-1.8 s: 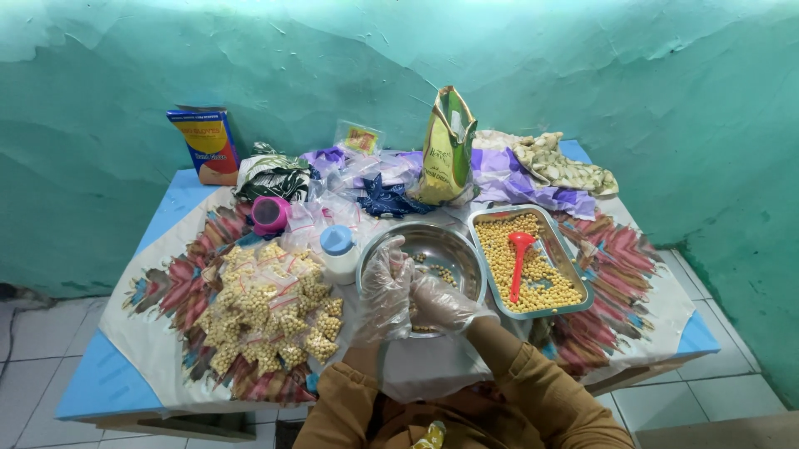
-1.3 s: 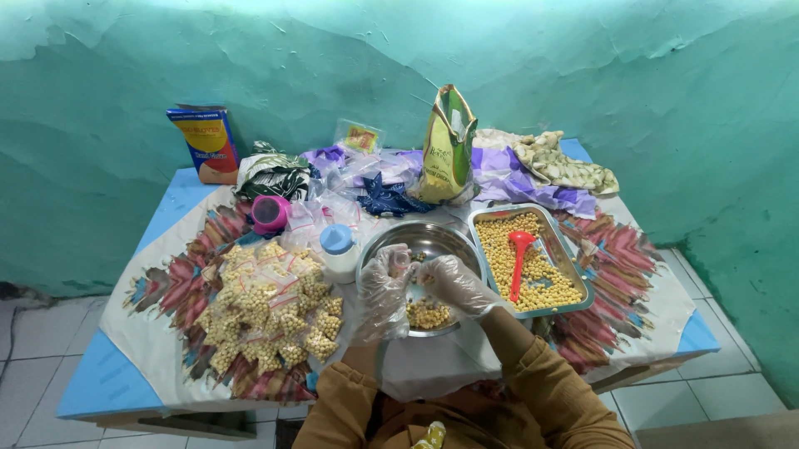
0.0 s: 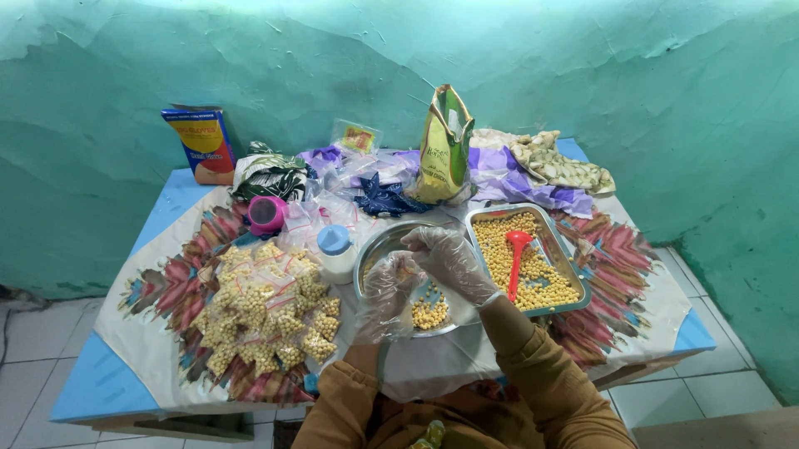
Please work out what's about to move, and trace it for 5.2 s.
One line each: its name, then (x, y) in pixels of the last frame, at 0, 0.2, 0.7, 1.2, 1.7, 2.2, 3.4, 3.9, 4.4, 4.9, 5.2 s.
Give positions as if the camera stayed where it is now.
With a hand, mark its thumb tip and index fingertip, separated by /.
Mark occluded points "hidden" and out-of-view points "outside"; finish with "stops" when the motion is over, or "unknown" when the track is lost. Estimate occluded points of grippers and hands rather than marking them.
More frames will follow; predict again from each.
small clear zip bag of yellow snack balls: (407, 269) (407, 270) (405, 270) (392, 264) (394, 264) (408, 273) (404, 266) (401, 267) (380, 281) (302, 309) (258, 319)
left hand: (429, 276)/(419, 264) (429, 272)/(419, 263) (425, 272)/(420, 264) (408, 244)/(397, 252) (413, 249)/(404, 249) (428, 269)/(419, 269) (423, 266)/(422, 255) (410, 258)/(412, 256) (381, 261)/(383, 261) (296, 289)/(296, 289) (246, 300)/(244, 299)
right hand: (415, 254)/(405, 243) (410, 258)/(409, 241) (419, 253)/(411, 240) (404, 331)/(413, 303) (412, 310)/(415, 309) (429, 263)/(419, 259) (414, 270)/(411, 264) (405, 259)/(411, 250) (382, 263)/(387, 269) (301, 295)/(307, 293) (257, 309)/(269, 307)

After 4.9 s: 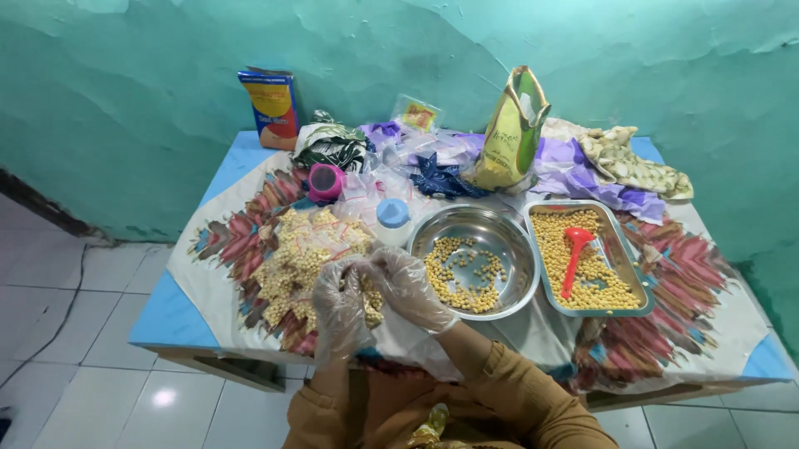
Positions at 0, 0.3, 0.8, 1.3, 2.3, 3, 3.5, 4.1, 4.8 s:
small clear zip bag of yellow snack balls: (362, 279) (319, 283) hidden hidden hidden hidden hidden hidden hidden
small clear zip bag of yellow snack balls: hidden hidden hidden hidden hidden (394, 175) (406, 153) (430, 168) (459, 240)
left hand: (358, 259)/(358, 259) (311, 263)/(308, 262) (297, 261)/(281, 257) (303, 273)/(280, 249) (384, 175)/(372, 167) (388, 167)/(381, 154) (398, 163)/(390, 151) (428, 182)/(415, 174) (475, 225)/(439, 219)
right hand: (363, 265)/(368, 264) (318, 273)/(329, 273) (306, 280)/(302, 251) (308, 282)/(309, 249) (421, 183)/(418, 162) (406, 183)/(404, 184) (411, 150)/(412, 145) (439, 171)/(440, 167) (464, 238)/(460, 229)

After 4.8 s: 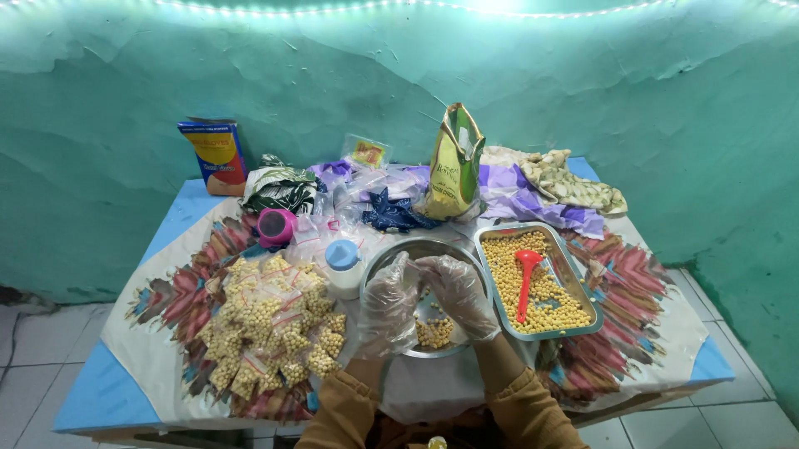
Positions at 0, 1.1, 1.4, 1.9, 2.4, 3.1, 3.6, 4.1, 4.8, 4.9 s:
small clear zip bag of yellow snack balls: (415, 272) (413, 276) (412, 275) (404, 273) (391, 286) (392, 286) (403, 289) (414, 288) stops
left hand: (431, 254)/(396, 251) (418, 275)/(408, 251) (420, 274)/(407, 250) (422, 270)/(406, 246) (412, 278)/(396, 255) (415, 276)/(400, 257) (420, 285)/(411, 265) (430, 293)/(426, 285) (420, 286)/(423, 276) (418, 286)/(425, 278)
right hand: (414, 272)/(409, 263) (415, 277)/(411, 270) (414, 278)/(410, 270) (428, 270)/(427, 262) (416, 342)/(431, 322) (418, 329)/(416, 327) (429, 292)/(425, 284) (414, 292)/(410, 284) (409, 294)/(411, 288) (406, 296)/(408, 292)

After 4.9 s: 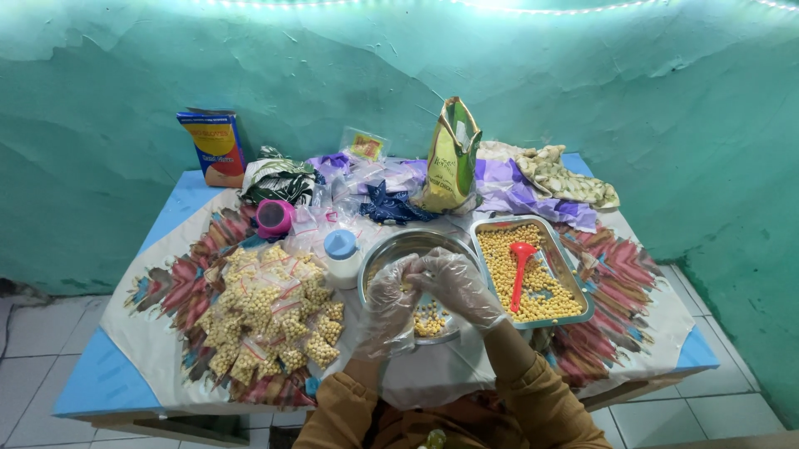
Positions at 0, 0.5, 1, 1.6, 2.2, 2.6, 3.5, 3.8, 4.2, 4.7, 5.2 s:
small clear zip bag of yellow snack balls: (408, 279) (395, 274) (385, 275) (388, 274) (408, 278) (410, 277) (397, 270) (396, 271) (398, 272) (408, 278) (409, 278)
left hand: (416, 275)/(423, 267) (415, 267)/(403, 248) (402, 263)/(388, 246) (407, 262)/(391, 246) (429, 275)/(422, 258) (428, 272)/(420, 257) (412, 262)/(399, 244) (413, 261)/(397, 243) (417, 269)/(402, 249) (429, 278)/(421, 258) (432, 275)/(429, 265)
right hand: (404, 284)/(406, 280) (406, 259)/(404, 255) (403, 331)/(412, 299) (405, 320)/(407, 315) (420, 277)/(414, 273) (414, 278)/(409, 273) (419, 336)/(426, 316) (412, 323)/(417, 318) (414, 311)/(411, 314) (422, 272)/(417, 267) (420, 269)/(410, 262)

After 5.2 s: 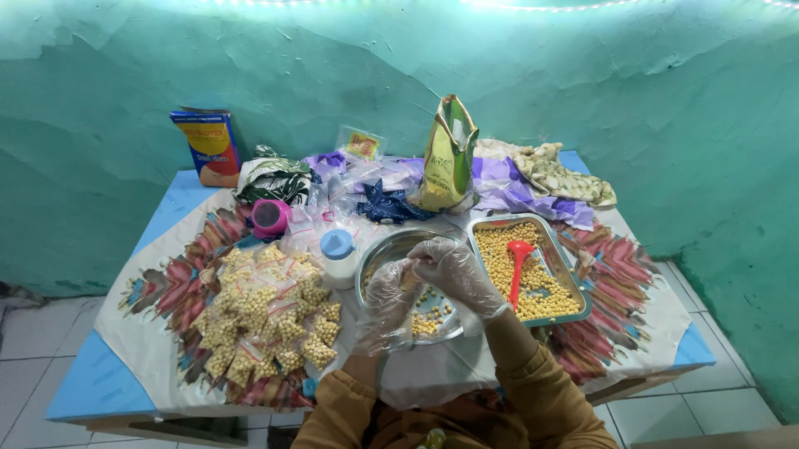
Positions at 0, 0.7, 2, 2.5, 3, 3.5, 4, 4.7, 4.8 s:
small clear zip bag of yellow snack balls: (408, 277) (411, 277) (392, 272) (394, 272) (407, 279) (410, 278) (397, 271) stops
left hand: (431, 273)/(428, 264) (431, 275)/(428, 265) (414, 262)/(403, 251) (415, 260)/(405, 251) (422, 278)/(418, 273) (424, 276)/(419, 272) (414, 261)/(406, 255) stops
right hand: (418, 268)/(409, 261) (422, 267)/(416, 260) (402, 329)/(414, 308) (411, 315)/(412, 312) (427, 270)/(418, 266) (422, 268)/(406, 259) (428, 298)/(424, 277) (417, 321)/(417, 320) (422, 313)/(421, 311)

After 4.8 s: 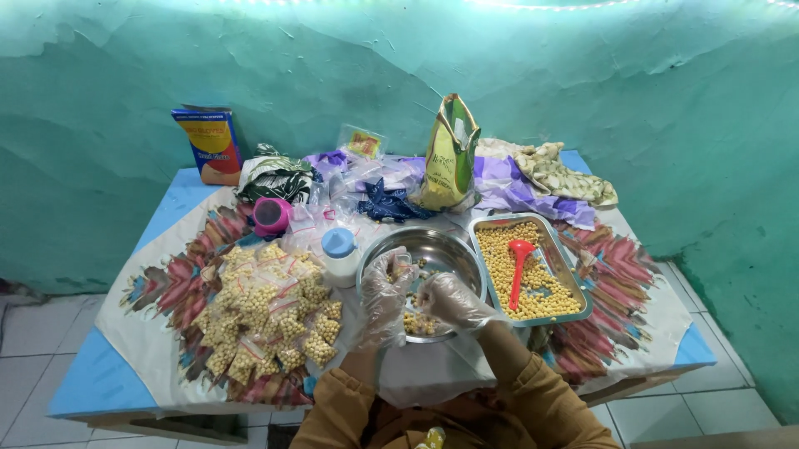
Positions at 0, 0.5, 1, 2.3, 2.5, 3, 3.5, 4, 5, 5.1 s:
small clear zip bag of yellow snack balls: (398, 269) (416, 278) (419, 280) (395, 265) (396, 266) (403, 273) stops
left hand: (417, 262)/(404, 249) (433, 283)/(426, 266) (440, 281)/(438, 265) (414, 251)/(404, 249) (421, 252)/(409, 254) (424, 267)/(410, 264) (420, 270)/(412, 265) (419, 268)/(415, 262) (421, 257)/(422, 256) (414, 255)/(416, 258)
right hand: (423, 312)/(422, 310) (429, 267)/(427, 262) (426, 266)/(419, 260) (410, 321)/(410, 305) (416, 315)/(420, 309) (428, 269)/(423, 263) (410, 261)/(404, 253) (420, 250)/(413, 235) (411, 263)/(411, 263) (408, 263)/(410, 264)

